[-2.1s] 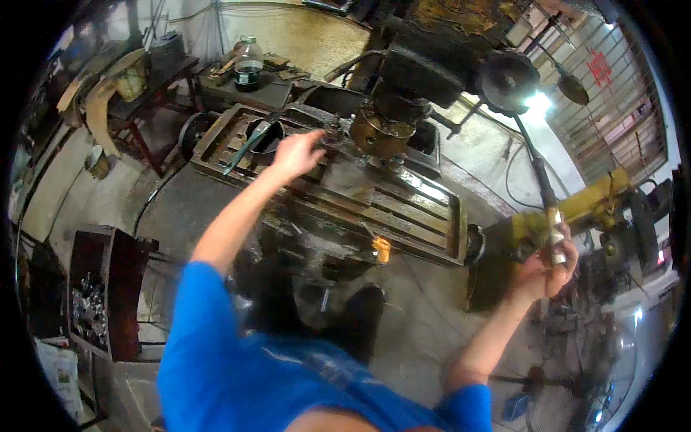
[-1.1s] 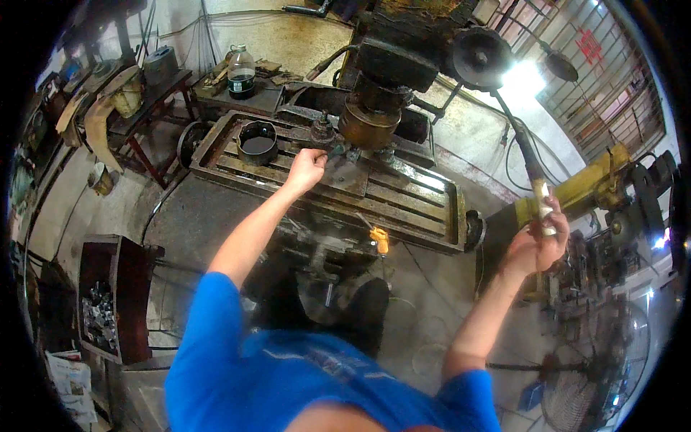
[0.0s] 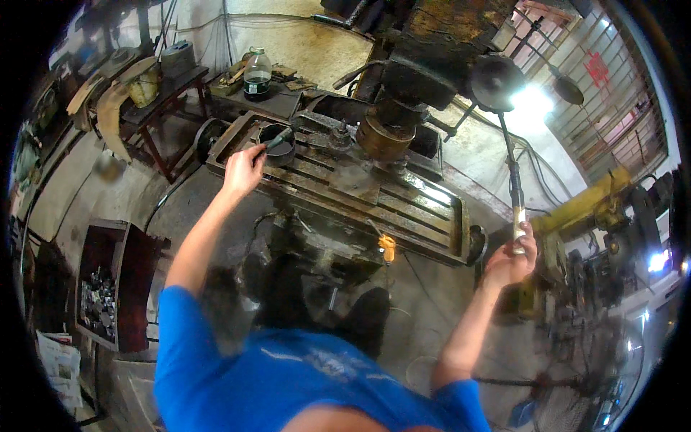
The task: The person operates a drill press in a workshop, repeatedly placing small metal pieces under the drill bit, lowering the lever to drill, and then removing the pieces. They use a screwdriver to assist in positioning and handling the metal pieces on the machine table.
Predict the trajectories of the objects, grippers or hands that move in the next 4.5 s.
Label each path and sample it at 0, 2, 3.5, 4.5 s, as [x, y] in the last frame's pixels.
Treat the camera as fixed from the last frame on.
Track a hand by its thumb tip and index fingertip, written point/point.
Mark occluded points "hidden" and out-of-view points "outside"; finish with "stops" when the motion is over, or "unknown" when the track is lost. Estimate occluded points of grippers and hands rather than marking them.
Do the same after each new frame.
green-handled oil brush: [276, 140] [339, 168] [265, 145] [265, 145]
orange-handled screwdriver: [385, 244] [385, 244] [374, 172] [392, 232]
drill press feed lever: [517, 197] [588, 129] [590, 120] [590, 120]
left hand: [263, 155]/[262, 147] [315, 179]/[319, 169] [99, 241]/[92, 237] [99, 267]/[99, 264]
right hand: [520, 251]/[522, 241] [630, 152]/[628, 150] [376, 190]/[383, 190] [397, 256]/[401, 258]

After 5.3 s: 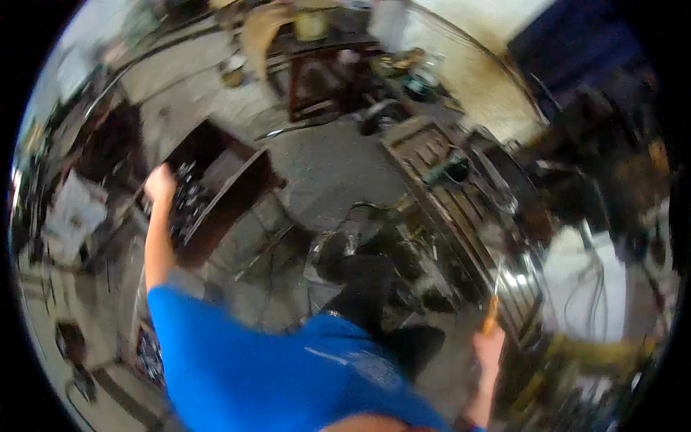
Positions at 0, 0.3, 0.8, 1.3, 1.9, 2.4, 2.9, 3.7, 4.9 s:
orange-handled screwdriver: [492, 308] [481, 302] [455, 312] [516, 296] [482, 298] stops
drill press feed lever: [660, 298] [660, 298] [660, 298] [660, 298] [660, 298] [660, 298] [655, 317] [614, 330] [604, 327]
small metal block: hidden [162, 141] [442, 221] [499, 229] [494, 228] [503, 227] [502, 222] [500, 221] hidden
left hand: [170, 173]/[167, 173] [153, 146]/[159, 139] [439, 207]/[445, 208] [495, 239]/[494, 225] [493, 234]/[493, 223] [496, 229]/[500, 220] [499, 229]/[499, 217] [498, 229]/[494, 216] [394, 192]/[401, 175]
right hand: [480, 334]/[484, 331] [464, 334]/[472, 323] [445, 347]/[448, 337] [500, 314]/[500, 311] [475, 317]/[479, 309] [505, 352]/[508, 341] unknown

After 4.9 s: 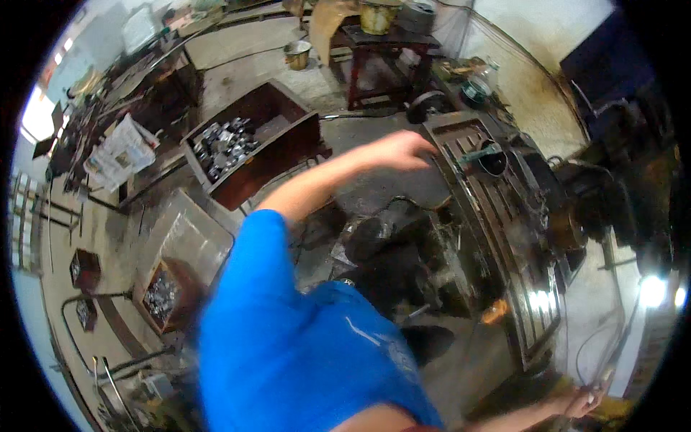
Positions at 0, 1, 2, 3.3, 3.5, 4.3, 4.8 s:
orange-handled screwdriver: [496, 311] [496, 311] [496, 311] [497, 297] [448, 293] [500, 294] [529, 250]
small metal block: hidden hidden [425, 145] [432, 212] [438, 230] [408, 222] [410, 216]
left hand: [425, 166]/[434, 153] [221, 128]/[218, 126] [417, 140]/[424, 140] [436, 197]/[435, 204] [443, 219]/[444, 226] [407, 211]/[408, 215] [413, 204]/[412, 207]
right hand: [593, 395]/[603, 387] [585, 393]/[593, 389] [613, 395]/[617, 388] [481, 320]/[491, 311] [439, 327]/[449, 309] [480, 326]/[481, 327] [522, 266]/[523, 269]

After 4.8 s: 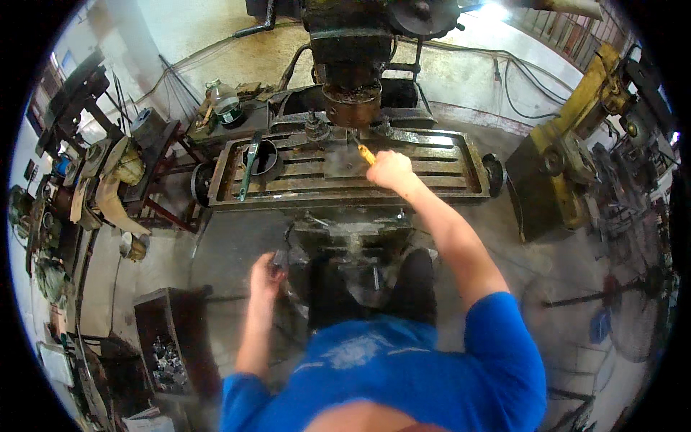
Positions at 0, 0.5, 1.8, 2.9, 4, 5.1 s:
green-handled oil brush: [249, 164] [249, 164] [249, 164] [249, 164] [249, 164] [316, 156]
orange-handled screwdriver: [366, 153] [385, 194] [402, 209] stops
drill press feed lever: [545, 3] [545, 3] [545, 3] [538, 88] [536, 104] [529, 96]
small metal block: [280, 260] [332, 160] [342, 143] [348, 139] [350, 141] hidden
left hand: [269, 254]/[273, 254] [339, 162]/[331, 161] [345, 150]/[335, 142] [354, 146]/[339, 146] [353, 146]/[340, 147] [303, 168]/[304, 164]
right hand: [376, 170]/[381, 167] [410, 218]/[415, 212] [596, 43]/[585, 16] [568, 135]/[567, 125] [557, 149]/[558, 144] [552, 151]/[553, 135]

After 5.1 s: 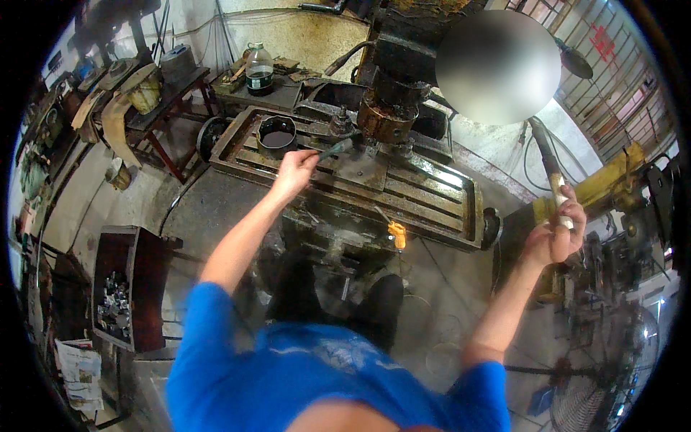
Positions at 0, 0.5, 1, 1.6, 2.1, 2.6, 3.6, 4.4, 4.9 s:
green-handled oil brush: [333, 150] [349, 150] [343, 163] [351, 172] [352, 168] [355, 164] [269, 120] [262, 141] [262, 141]
orange-handled screwdriver: [395, 231] [395, 231] [395, 231] [395, 231] [395, 231] [395, 231] [395, 231] [402, 223] [391, 170]
drill press feed lever: [552, 167] [547, 171] [537, 174] [532, 179] [546, 179] [574, 169] [603, 94] stops
left hand: [317, 157]/[318, 154] [340, 153]/[341, 151] [323, 170]/[326, 166] [328, 184]/[329, 176] [328, 181]/[330, 169] [332, 176]/[335, 164] [254, 140]/[256, 126] [151, 198]/[146, 189] [107, 271]/[102, 266]
right hand: [558, 224]/[565, 210] [549, 230]/[558, 216] [537, 232]/[542, 220] [528, 235]/[535, 222] [551, 226]/[555, 204] [575, 206]/[606, 185] [439, 260]/[437, 249] [417, 254]/[422, 240] [393, 187]/[401, 184]

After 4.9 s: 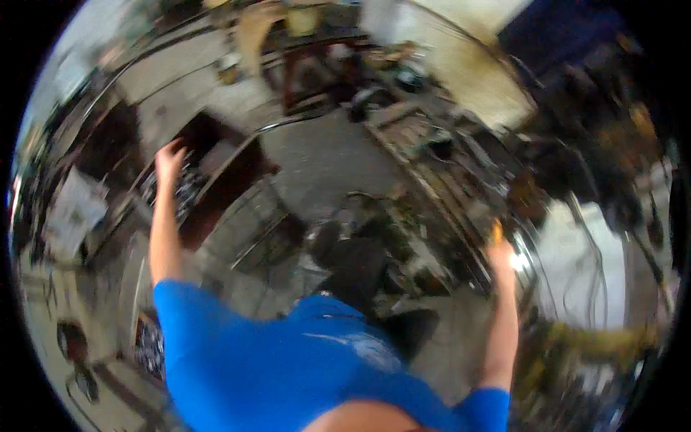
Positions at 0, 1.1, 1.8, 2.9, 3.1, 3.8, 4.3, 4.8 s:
orange-handled screwdriver: [497, 230] [478, 278] [446, 284] [484, 272] [478, 281] stops
drill press feed lever: [660, 276] [660, 276] [660, 276] [660, 276] [660, 276] [660, 276] [660, 276] [625, 299]
left hand: [183, 149]/[180, 140] [183, 161]/[184, 161] [180, 138]/[180, 135] [478, 210]/[482, 201] [474, 204]/[480, 200] [480, 206]/[485, 200] [485, 207]/[489, 195] [485, 207]/[482, 196]
right hand: [490, 244]/[495, 245] [469, 309]/[474, 306] [437, 319]/[443, 310] [478, 289]/[478, 279] [472, 297]/[475, 292] [517, 364]/[530, 350] unknown

